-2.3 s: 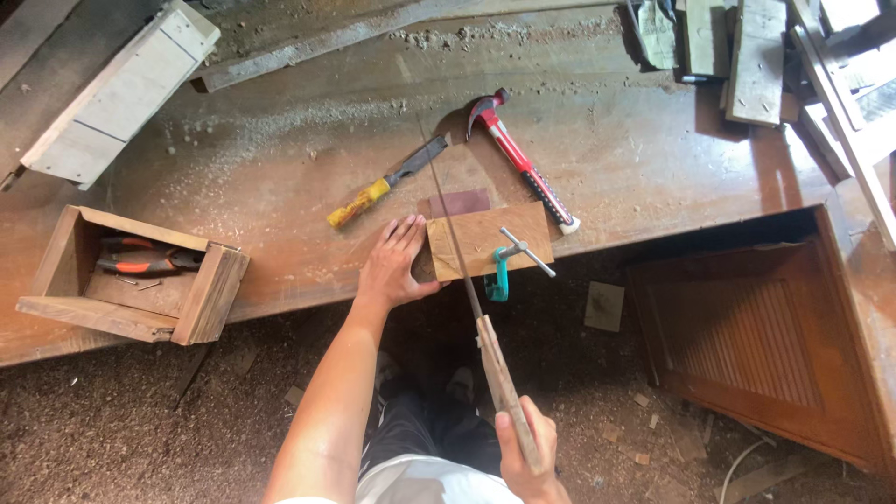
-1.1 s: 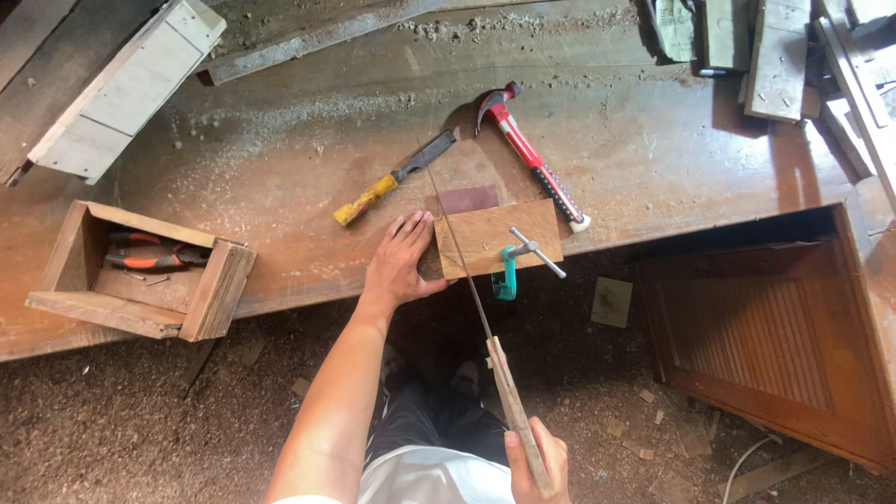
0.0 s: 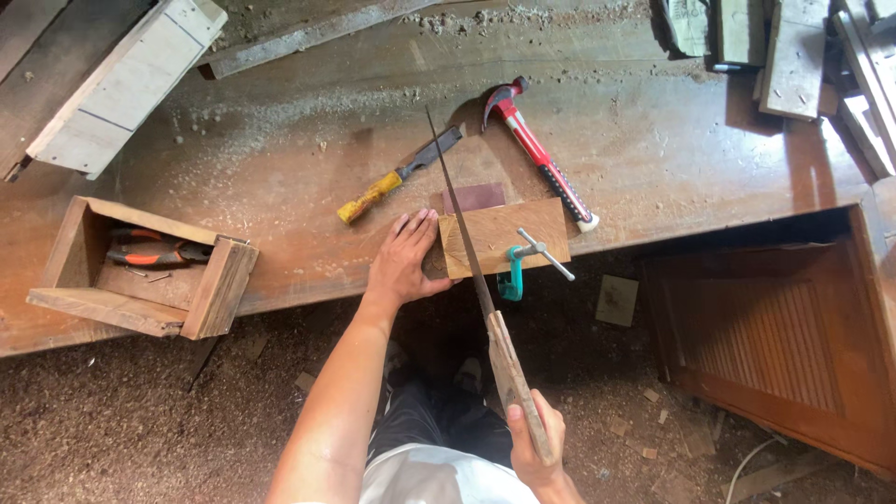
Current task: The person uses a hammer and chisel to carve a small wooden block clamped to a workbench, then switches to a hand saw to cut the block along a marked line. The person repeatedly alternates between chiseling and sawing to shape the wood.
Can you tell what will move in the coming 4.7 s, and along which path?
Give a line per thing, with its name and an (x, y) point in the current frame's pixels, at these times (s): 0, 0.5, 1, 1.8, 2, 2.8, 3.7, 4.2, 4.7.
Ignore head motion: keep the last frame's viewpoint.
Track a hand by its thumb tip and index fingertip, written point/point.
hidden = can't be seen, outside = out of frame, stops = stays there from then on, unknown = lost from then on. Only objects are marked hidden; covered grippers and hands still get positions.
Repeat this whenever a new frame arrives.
hand saw with wooden handle: (493, 316) (480, 284) (482, 340) (501, 345) (499, 345) (479, 265) (482, 300) (496, 326) (494, 355)
left hand: (449, 279)/(434, 214) (448, 279)/(433, 214) (448, 279)/(433, 215) (444, 275)/(430, 210) (446, 275)/(431, 210) (444, 277)/(427, 212) (445, 281)/(431, 215) (449, 278)/(429, 213) (426, 257)/(407, 222)
right hand: (513, 404)/(515, 416) (492, 373)/(497, 391) (498, 429)/(506, 439) (510, 423)/(517, 429) (515, 428)/(522, 437) (496, 343)/(501, 357) (494, 372)/(498, 384) (514, 408)/(515, 416) (520, 446)/(526, 454)

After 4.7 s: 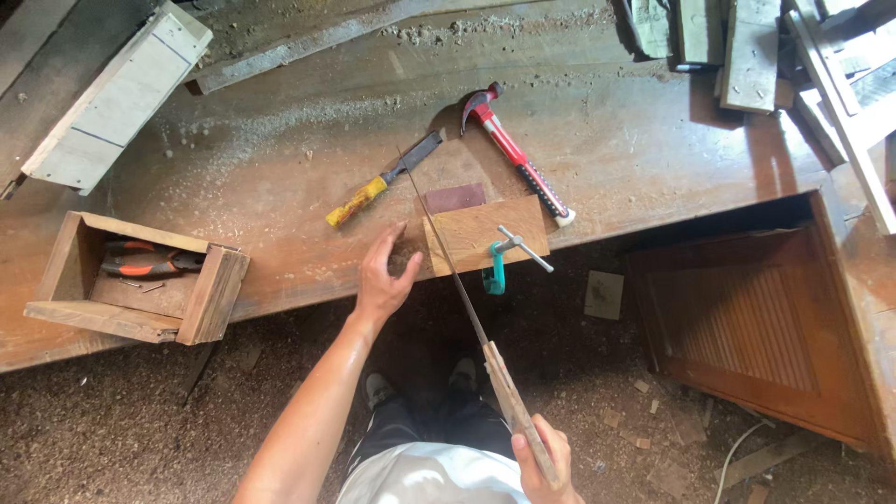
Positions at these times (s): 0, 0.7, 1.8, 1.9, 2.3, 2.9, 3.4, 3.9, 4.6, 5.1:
hand saw with wooden handle: (489, 347) (505, 361) (471, 309) (460, 295) (457, 267) (451, 261) (454, 267) (465, 288) (471, 281) (471, 278)
left hand: (419, 255)/(400, 222) (436, 273)/(433, 236) (428, 245)/(418, 233) (430, 245)/(422, 239) stops
right hand: (515, 433)/(522, 442) (538, 454)/(545, 461) (498, 389)/(510, 407) (485, 375)/(498, 394) (472, 340)/(475, 354) (464, 333)/(471, 348) (469, 340)/(474, 352) (480, 358)/(481, 361) (500, 347)/(496, 371) (510, 344)/(506, 372)

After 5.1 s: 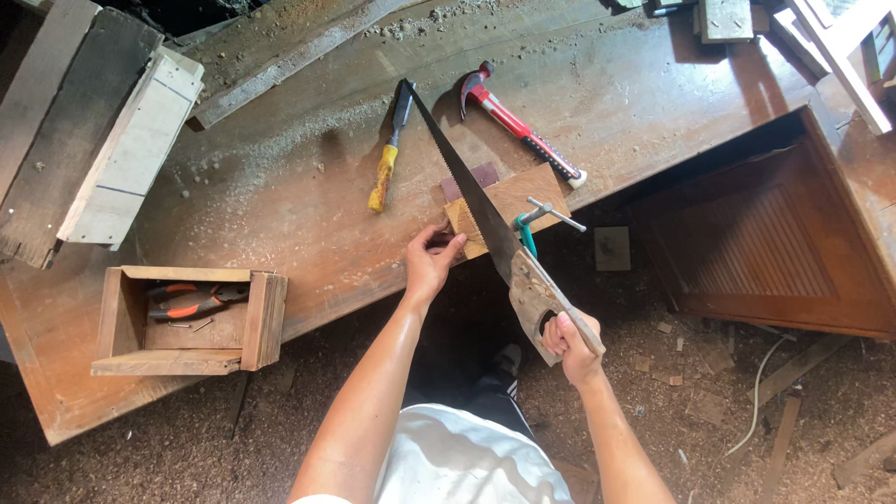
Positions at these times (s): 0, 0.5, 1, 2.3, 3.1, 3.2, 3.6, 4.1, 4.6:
hand saw with wooden handle: (511, 259) (514, 263) (511, 265) (519, 281) (512, 272) (506, 264) (508, 269) (496, 260) (498, 246)
right hand: (562, 314)/(563, 340) (561, 322)/(560, 339) (559, 324)/(561, 344) (555, 348)/(557, 355) (546, 337)/(549, 345) (541, 327)/(544, 333) (543, 333)/(545, 342) (527, 324)/(530, 331) (525, 319)/(532, 331)

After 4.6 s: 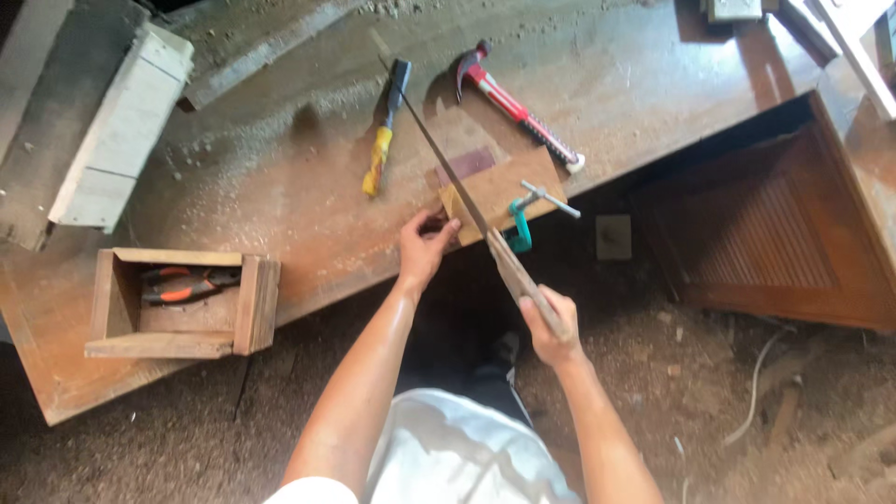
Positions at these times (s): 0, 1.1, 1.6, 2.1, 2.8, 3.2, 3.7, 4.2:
hand saw with wooden handle: (491, 237) (513, 284) (517, 304) (514, 303) (496, 262) (573, 248) (650, 134) (625, 110)
left hand: (456, 231)/(449, 228) (456, 225)/(447, 216) (455, 227)/(447, 216) (455, 227)/(446, 216) (453, 226)/(442, 210) (459, 234)/(430, 203) (476, 207)/(461, 185) (457, 167)/(455, 169)
right hand: (518, 311)/(526, 323) (542, 352)/(544, 357) (547, 375)/(551, 383) (544, 370)/(542, 372) (524, 333)/(533, 344) (600, 357)/(594, 351) (648, 205)/(659, 215) (643, 166)/(653, 179)

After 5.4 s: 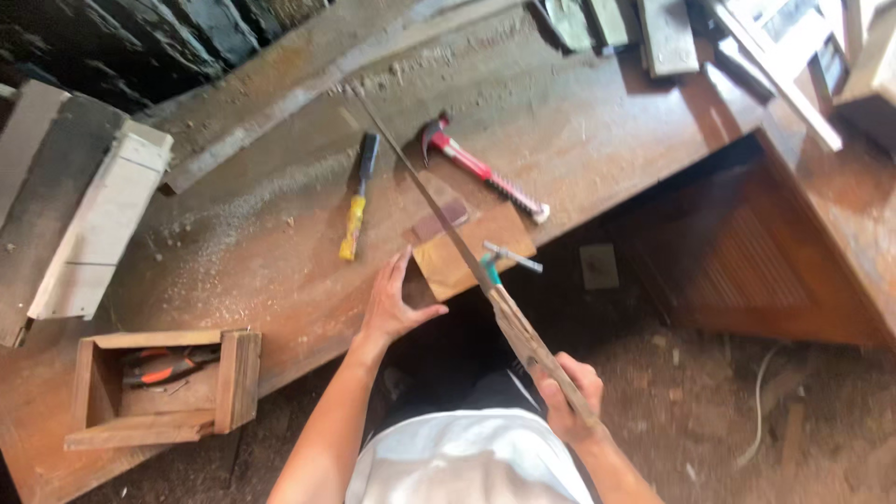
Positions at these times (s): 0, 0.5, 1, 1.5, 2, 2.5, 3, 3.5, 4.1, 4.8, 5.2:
hand saw with wooden handle: (493, 293) (468, 302) (468, 311) (472, 324) (459, 307) (476, 350) (492, 346) (486, 329) (508, 370) (535, 398) (549, 440)
left hand: (444, 306)/(406, 245) (436, 302)/(412, 254) (436, 302)/(413, 255) (435, 302)/(412, 257) (435, 301)/(411, 255) (436, 300)/(412, 254) (436, 298)/(413, 252) (434, 298)/(411, 252) (448, 313)/(433, 303) outside/(576, 474) outside
right hand: (544, 375)/(544, 378) (493, 375)/(505, 385) (492, 381)/(503, 392) (499, 393)/(510, 406) (489, 378)/(498, 389) (506, 414)/(511, 418) (522, 419)/(523, 421) (517, 402)/(521, 410) (540, 449)/(549, 460) (556, 464)/(556, 468) (579, 503)/(577, 499)

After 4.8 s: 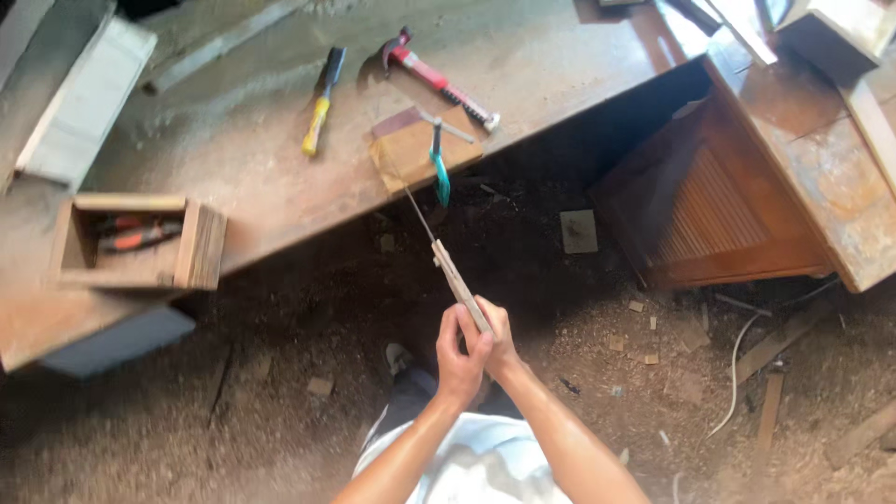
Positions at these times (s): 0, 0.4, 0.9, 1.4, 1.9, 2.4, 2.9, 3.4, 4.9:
hand saw with wooden handle: (437, 246) (453, 288) (475, 298) (456, 281) (464, 297) (474, 308) (471, 299) (472, 304) (464, 296)
left hand: (490, 336)/(475, 314) (512, 368)/(499, 354) (531, 382)/(514, 365) (513, 361)/(498, 348) (526, 378)/(508, 366) (543, 393)/(521, 381) (535, 381)/(517, 368) (535, 390)/(515, 373) (526, 380)/(510, 366)
right hand: (460, 310)/(464, 319) (484, 349)/(486, 352) (503, 364)/(500, 361) (488, 344)/(486, 347) (499, 359)/(499, 363) (515, 372)/(512, 374) (511, 362)/(504, 364) (510, 368)/(508, 370) (501, 362)/(500, 363)

